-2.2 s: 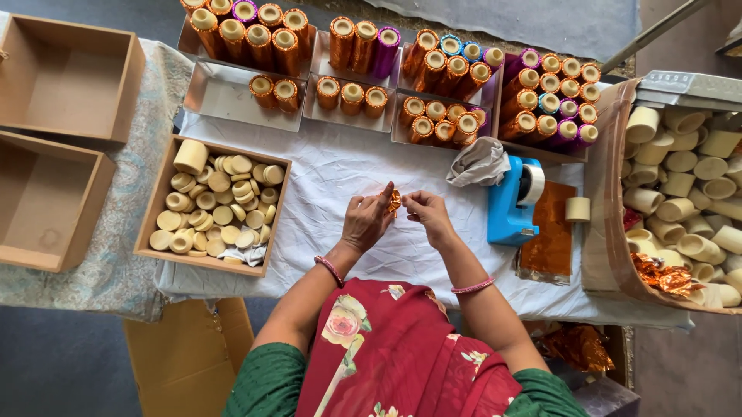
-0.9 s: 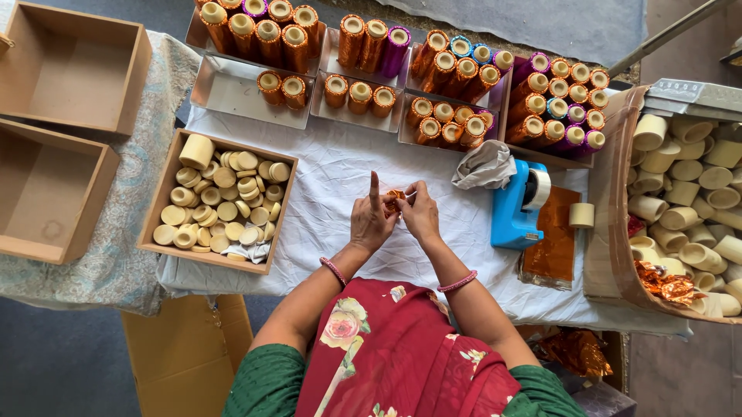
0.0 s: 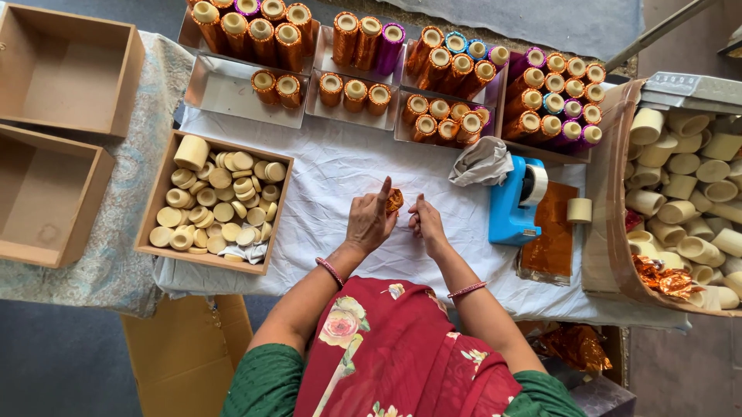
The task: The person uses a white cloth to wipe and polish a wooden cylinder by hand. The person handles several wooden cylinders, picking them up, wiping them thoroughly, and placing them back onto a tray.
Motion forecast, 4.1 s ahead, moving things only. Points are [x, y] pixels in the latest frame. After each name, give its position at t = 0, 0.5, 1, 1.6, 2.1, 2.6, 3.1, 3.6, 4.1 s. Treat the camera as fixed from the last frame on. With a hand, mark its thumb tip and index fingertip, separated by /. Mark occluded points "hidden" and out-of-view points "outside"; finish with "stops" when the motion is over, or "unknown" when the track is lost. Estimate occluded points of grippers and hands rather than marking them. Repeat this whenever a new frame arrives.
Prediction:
orange foil-wrapped cylinder: [393, 200] [391, 200] [394, 200] [410, 196] [405, 205] [420, 220] [419, 225] [412, 208] [405, 187]
left hand: [393, 215]/[382, 177] [389, 218]/[397, 192] [398, 212]/[397, 183] [407, 214]/[407, 180] [405, 217]/[401, 191] [414, 228]/[414, 202] [417, 235]/[415, 211] [415, 219]/[406, 199] [413, 213]/[395, 188]
right hand: [420, 197]/[410, 213] [395, 194]/[402, 189] [440, 197]/[426, 199] [410, 206]/[420, 191] [406, 222]/[418, 212] [438, 214]/[440, 205] [443, 211]/[456, 206] [412, 217]/[421, 211] [428, 205]/[438, 198]

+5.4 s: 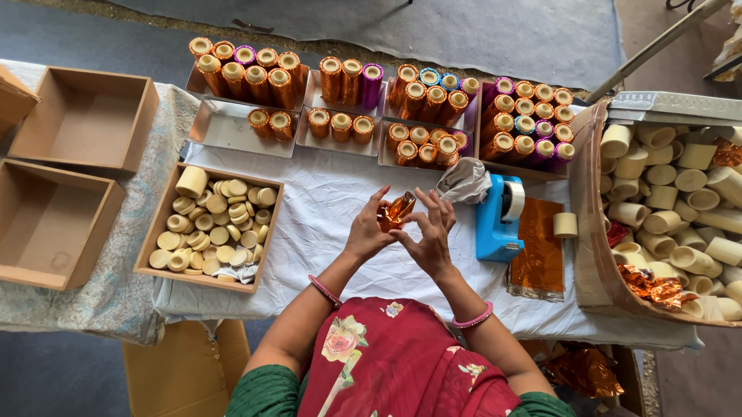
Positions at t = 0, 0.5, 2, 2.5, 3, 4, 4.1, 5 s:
orange foil-wrapped cylinder: [395, 212] [399, 214] [378, 217] stops
left hand: [405, 231]/[387, 187] [404, 232]/[393, 181] [384, 230]/[369, 203] [370, 234]/[370, 218] [372, 234]/[373, 213] [378, 239]/[375, 221] [379, 238]/[376, 223] [377, 235]/[372, 228]
right hand: [389, 234]/[404, 222] [400, 218]/[405, 219] [384, 233]/[383, 227] [380, 235]/[382, 224] [380, 233]/[381, 225] [381, 240]/[383, 227] [381, 240]/[379, 227] [377, 216]/[379, 215]

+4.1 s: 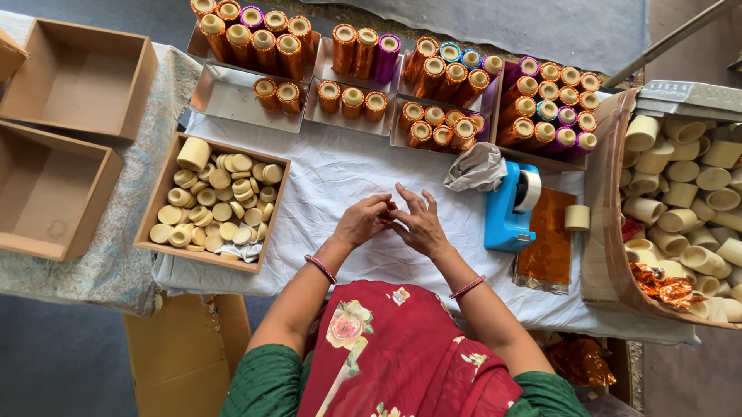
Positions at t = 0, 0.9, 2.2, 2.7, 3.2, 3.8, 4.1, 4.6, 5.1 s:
round wooden lid: hidden hidden hidden hidden hidden hidden hidden [365, 215] [391, 211]
left hand: [390, 225]/[389, 210] [389, 223]/[384, 215] [383, 221]/[385, 213] [384, 224]/[389, 208] [387, 222]/[395, 208] [233, 203]/[227, 192] [214, 212]/[210, 211] [371, 225]/[362, 204] [389, 221]/[391, 194]
right hand: [392, 227]/[391, 214] [389, 203]/[391, 201] [386, 226]/[387, 211] [382, 224]/[386, 217] [390, 228]/[390, 212] [407, 231]/[419, 212] [410, 236]/[420, 216] [391, 222]/[388, 212] [390, 216]/[395, 211]

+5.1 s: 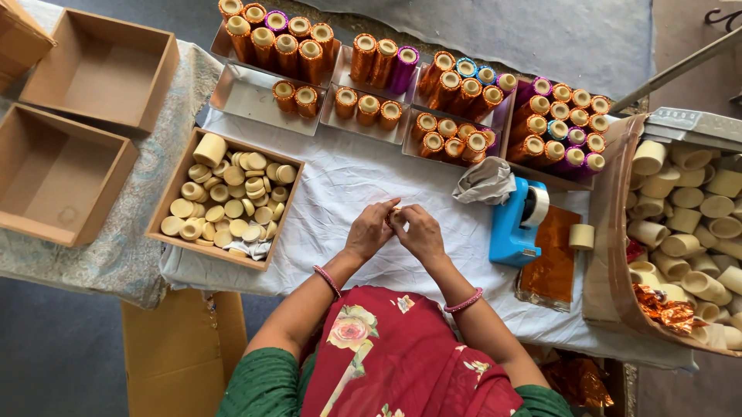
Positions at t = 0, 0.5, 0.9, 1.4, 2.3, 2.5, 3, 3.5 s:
orange foil-wrapped cylinder: [397, 220] [397, 220] [397, 220] [399, 220] [401, 216] [416, 222] [426, 98] [442, 89]
round wooden lid: [397, 215] [400, 217] [399, 217] [400, 216] [415, 224] [419, 226] [429, 109] [437, 95]
left hand: [393, 226]/[398, 199] [394, 233]/[393, 208] [395, 231]/[394, 211] [395, 230]/[395, 210] [386, 235]/[386, 201] [390, 232]/[394, 204] [448, 208]/[452, 194] [465, 209]/[467, 198]
right hand: [395, 221]/[400, 216] [395, 224]/[403, 222] [396, 220]/[395, 213] [400, 222]/[402, 209] [391, 234]/[402, 202] [412, 224]/[423, 198] [432, 96]/[446, 66] [445, 82]/[461, 59]

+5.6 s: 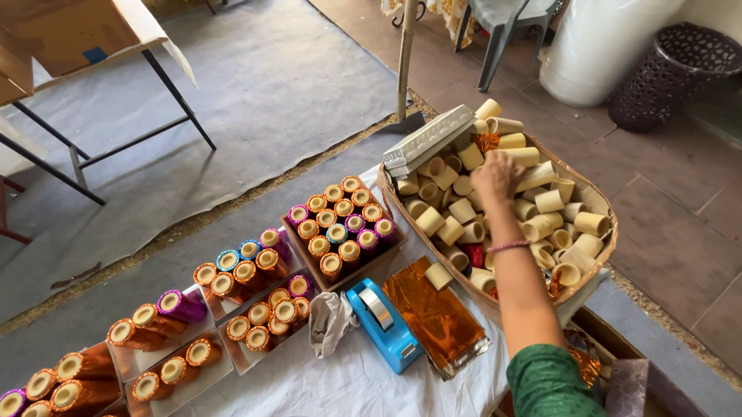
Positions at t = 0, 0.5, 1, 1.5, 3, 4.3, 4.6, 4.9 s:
white wiping cloth: [330, 322] [330, 322] [330, 322] [275, 324] [270, 386] [306, 370] [288, 359] outside
bare wooden cylinder: hidden hidden [456, 221] [254, 399] [258, 403] outside [252, 415] outside
right hand: [477, 171]/[487, 155] [514, 200]/[516, 178] [446, 230]/[460, 212] [262, 367]/[255, 336] outside/[262, 402] [277, 373]/[282, 372] [272, 372]/[270, 365] outside

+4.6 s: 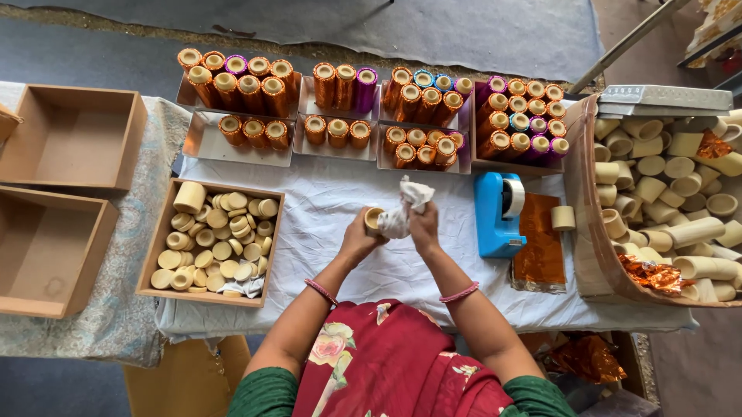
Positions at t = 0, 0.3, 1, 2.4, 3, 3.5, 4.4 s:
white wiping cloth: [405, 207] [370, 219] [396, 216] [369, 224] [386, 211] hidden hidden
bare wooden cylinder: [374, 220] [367, 228] [371, 221] [364, 238] [376, 233] [377, 231] [377, 224]
left hand: [390, 240]/[381, 213] [374, 234]/[373, 211] [380, 224]/[366, 212] [359, 216]/[370, 223] [368, 222]/[377, 226] [373, 232]/[376, 222] [375, 235]/[374, 221]
right hand: [402, 203]/[400, 198] [374, 226]/[371, 202] [389, 216]/[390, 205] [371, 238]/[367, 211] [387, 209]/[392, 189] [382, 214]/[382, 211] [382, 216]/[384, 198]

